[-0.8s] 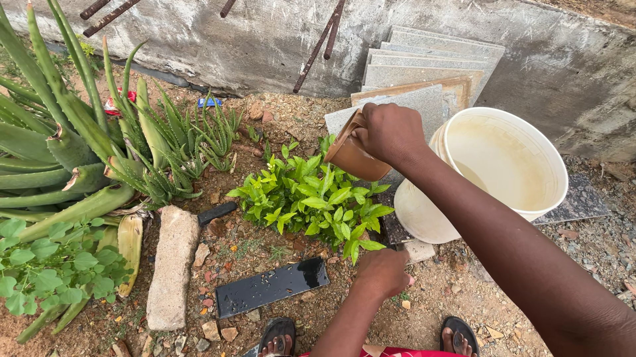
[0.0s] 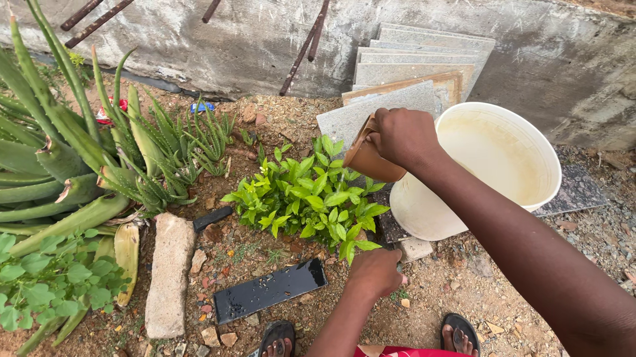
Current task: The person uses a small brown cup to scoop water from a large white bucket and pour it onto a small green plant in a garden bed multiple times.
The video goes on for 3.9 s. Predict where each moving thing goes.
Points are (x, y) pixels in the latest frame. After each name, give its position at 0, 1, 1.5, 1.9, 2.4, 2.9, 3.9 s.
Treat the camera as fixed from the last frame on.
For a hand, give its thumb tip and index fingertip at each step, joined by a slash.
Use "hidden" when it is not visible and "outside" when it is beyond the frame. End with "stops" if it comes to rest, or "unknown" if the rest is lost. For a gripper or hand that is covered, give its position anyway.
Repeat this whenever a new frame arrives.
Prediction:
small brown cup: (372, 156) (384, 146) (386, 133) (471, 169) (438, 183) (490, 124) (355, 107)
left hand: (402, 281)/(396, 261) (402, 276)/(399, 264) (401, 278)/(397, 261) (389, 288)/(385, 266) (388, 283)/(383, 266) (398, 286)/(389, 271) (393, 282)/(389, 267)
right hand: (370, 138)/(386, 126) (381, 128)/(392, 118) (400, 119)/(411, 108) (481, 162)/(487, 157) (447, 187)/(449, 183) (520, 125)/(529, 125) (375, 91)/(386, 86)

